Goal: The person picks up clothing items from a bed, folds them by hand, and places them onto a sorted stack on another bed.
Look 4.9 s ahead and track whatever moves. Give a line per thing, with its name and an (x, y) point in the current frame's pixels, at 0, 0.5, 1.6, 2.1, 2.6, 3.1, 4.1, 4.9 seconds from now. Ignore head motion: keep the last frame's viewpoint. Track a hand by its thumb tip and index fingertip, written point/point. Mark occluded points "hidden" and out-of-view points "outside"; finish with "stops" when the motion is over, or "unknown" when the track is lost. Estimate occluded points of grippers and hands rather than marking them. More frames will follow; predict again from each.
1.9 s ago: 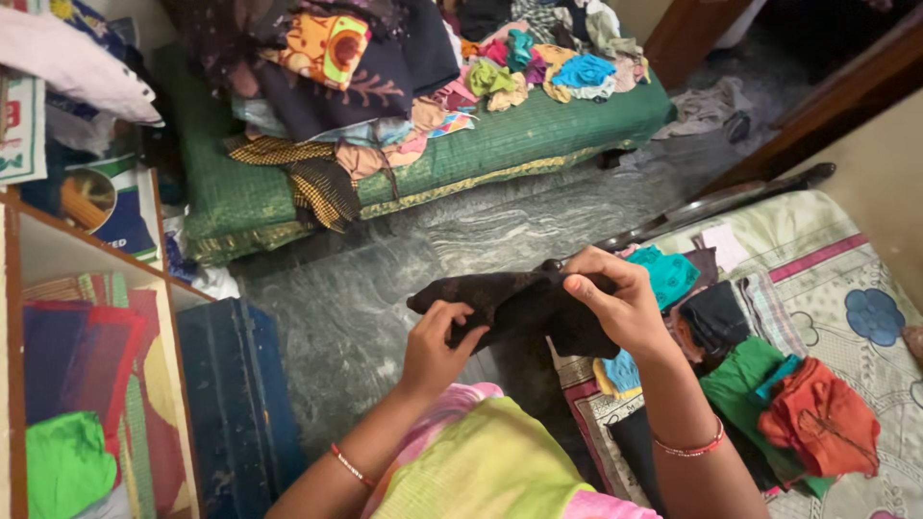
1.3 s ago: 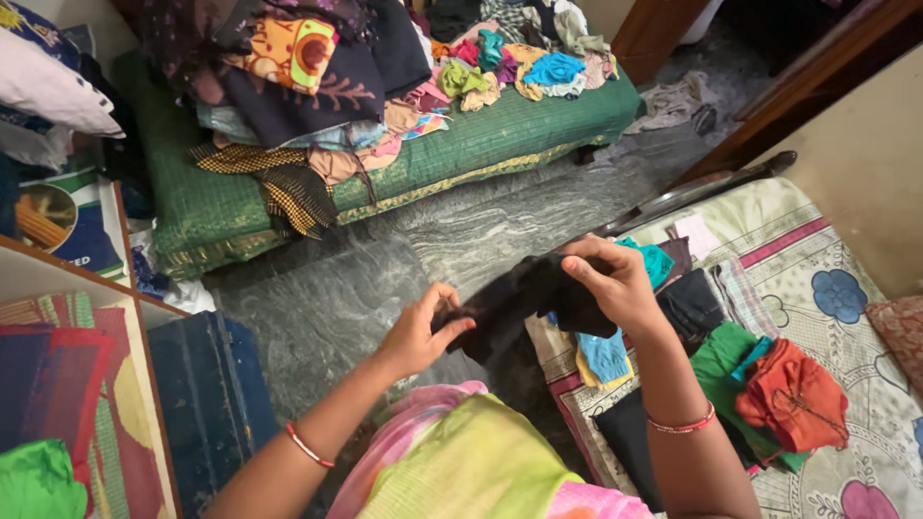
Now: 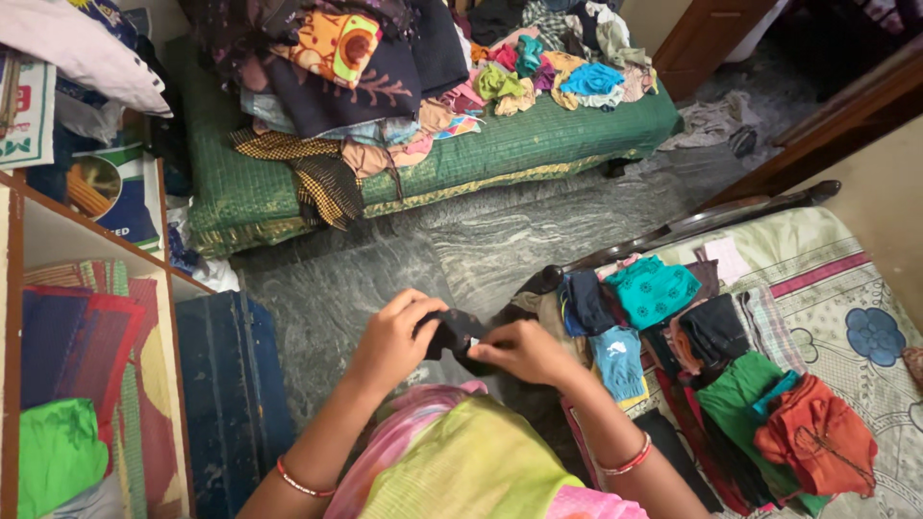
black floral-print shorts: (454, 334) (465, 328) (523, 340) (491, 317) (491, 323) (510, 302) (483, 341) (489, 275)
left hand: (436, 321)/(440, 307) (418, 324)/(417, 314) (470, 322)/(469, 335) (436, 281)/(435, 274) (445, 295)/(444, 285) (409, 221)/(409, 216) (393, 345)/(356, 317) (510, 331)/(505, 327)
right hand: (479, 354)/(480, 343) (506, 304)/(502, 300) (554, 330)/(557, 330) (551, 333)/(551, 331) (543, 335)/(546, 330) (593, 296)/(600, 285) (570, 343)/(587, 354) (503, 283)/(499, 275)

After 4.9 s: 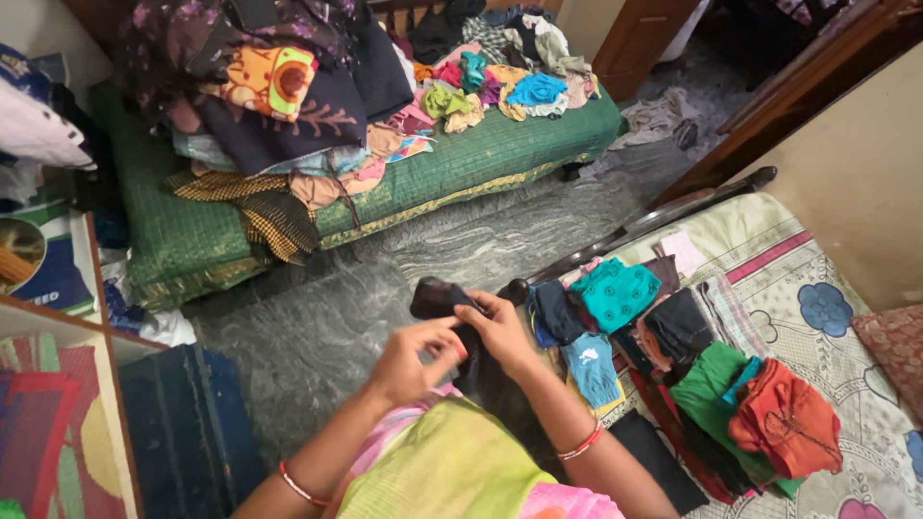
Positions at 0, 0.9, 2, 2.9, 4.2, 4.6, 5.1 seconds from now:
black floral-print shorts: (444, 303) (408, 312) (443, 365) (443, 281) (586, 365) (607, 370) (605, 319)
left hand: (469, 360)/(464, 356) (391, 299)/(386, 279) (442, 345)/(464, 335) (359, 264)/(371, 269) (569, 378)/(581, 329) (590, 362)/(590, 341) (591, 313)/(591, 305)
right hand: (460, 308)/(456, 300) (470, 305)/(439, 286) (480, 319)/(485, 302) (471, 270)/(468, 285) (617, 359)/(589, 350) (632, 383)/(656, 357) (624, 329)/(632, 313)

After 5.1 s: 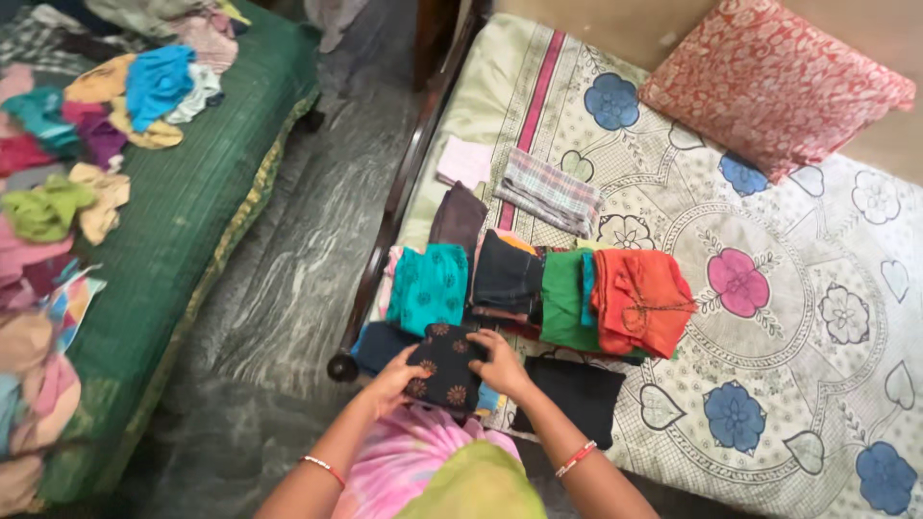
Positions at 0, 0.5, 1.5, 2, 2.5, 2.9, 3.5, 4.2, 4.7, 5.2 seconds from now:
black floral-print shorts: (447, 366) (448, 280) (473, 298) stops
bright blue shorts: (159, 82) (159, 82) (159, 82) (159, 82) (159, 82) (159, 82) (174, 104) (57, 273) (80, 310) (88, 344)
left hand: (428, 374)/(427, 345) (419, 316)/(396, 289) (429, 336)/(407, 316) (250, 387)/(238, 354) (144, 296)/(130, 258) (157, 161)/(153, 143) (122, 137)/(123, 135) (109, 296)/(110, 278) (70, 339)/(70, 322) (97, 350)/(61, 327)
right hand: (472, 366)/(469, 335) (459, 299)/(462, 274) (432, 353)/(423, 317) (247, 384)/(243, 348) (144, 300)/(120, 262) (190, 176)/(196, 154) (217, 120)/(223, 117) (105, 236)/(91, 223) (197, 294)/(180, 282) (164, 339)/(146, 328)

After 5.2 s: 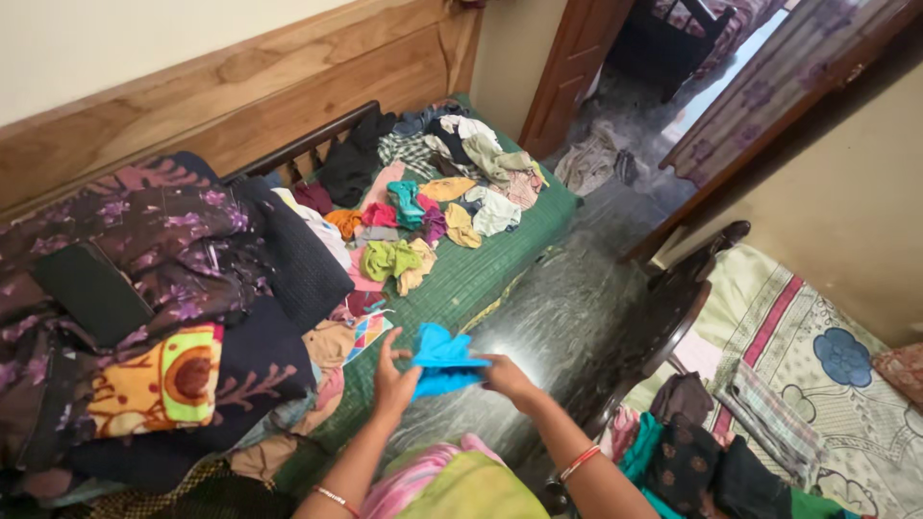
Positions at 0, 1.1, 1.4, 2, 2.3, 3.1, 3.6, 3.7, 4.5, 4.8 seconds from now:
bright blue shorts: (446, 363) (458, 485) (431, 452) (334, 321) (375, 408) outside outside outside outside outside
left hand: (419, 366)/(402, 337) outside/(418, 491) (407, 470)/(381, 441) (337, 429)/(317, 407) (355, 463)/(344, 440) outside outside outside outside outside/(451, 464)
right hand: (479, 381)/(463, 365) (505, 449)/(517, 444) (479, 442)/(468, 420) (411, 422)/(408, 393) (424, 457)/(420, 423) outside outside outside/(578, 512) outside outside/(546, 483)

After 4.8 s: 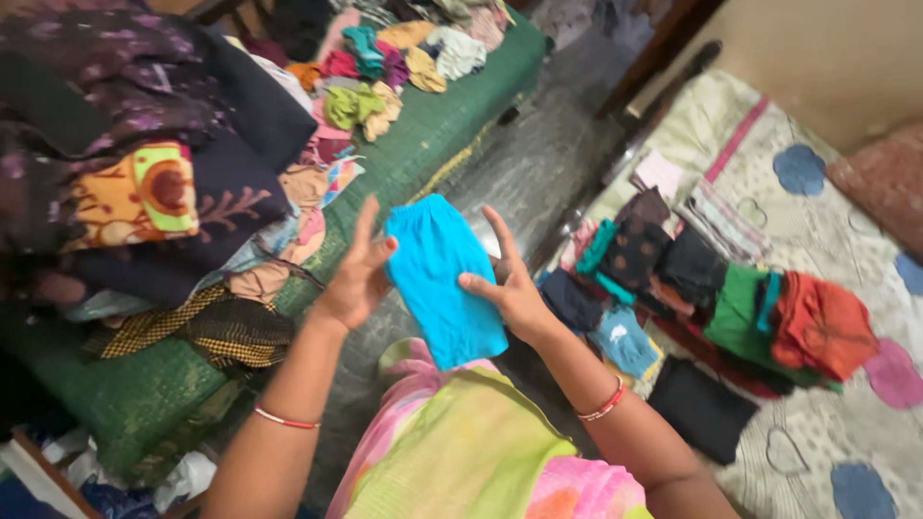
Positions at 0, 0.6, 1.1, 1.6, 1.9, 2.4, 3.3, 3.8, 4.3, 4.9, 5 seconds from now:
bright blue shorts: (444, 281) (528, 350) (596, 309) (673, 246) (699, 273) stops
lime green garment: (352, 105) (352, 105) (352, 105) (352, 105) (352, 105) (352, 105) (352, 105) (337, 107) (352, 93) (400, 197) (431, 206)
left hand: (416, 266)/(397, 209) (507, 360)/(523, 329) (589, 288)/(583, 284) (618, 267)/(609, 263) (596, 261)/(584, 239) (433, 215)/(425, 194) (346, 120)/(339, 116) (339, 121)/(326, 110) (354, 138)/(336, 113) (388, 209)/(369, 163) (396, 236)/(398, 199)
right hand: (457, 289)/(478, 217) (546, 368)/(556, 349) (618, 312)/(615, 301) (648, 266)/(660, 240) (614, 255)/(639, 229) (438, 205)/(438, 182) (372, 130)/(382, 130) (353, 112)/(352, 113) (363, 58)/(346, 63) (427, 122)/(401, 116) (458, 153)/(430, 143)

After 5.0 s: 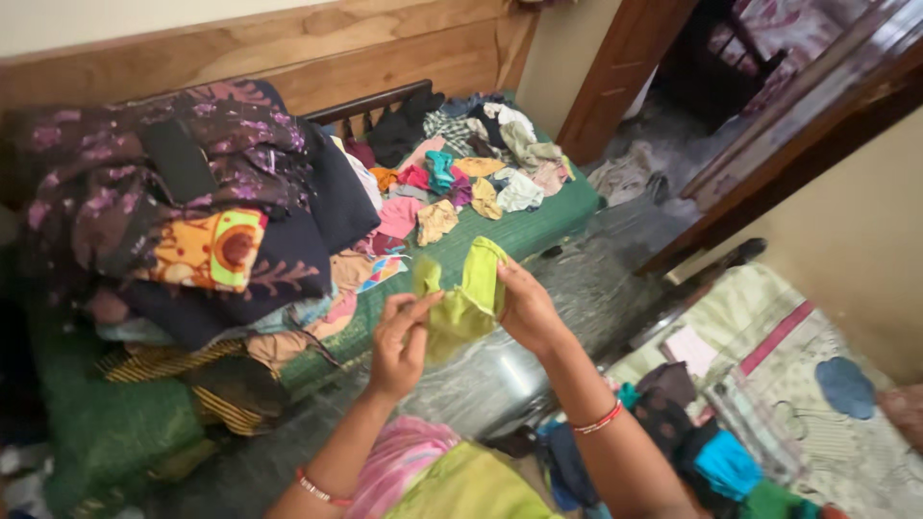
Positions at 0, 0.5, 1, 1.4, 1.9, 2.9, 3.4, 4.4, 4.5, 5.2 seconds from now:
lime green garment: (461, 306) outside outside outside outside outside outside outside outside outside
left hand: (421, 323)/(433, 292) (532, 487)/(545, 475) outside outside outside outside outside outside outside outside
right hand: (499, 266)/(477, 250) (573, 497)/(584, 491) outside outside outside outside outside outside outside outside

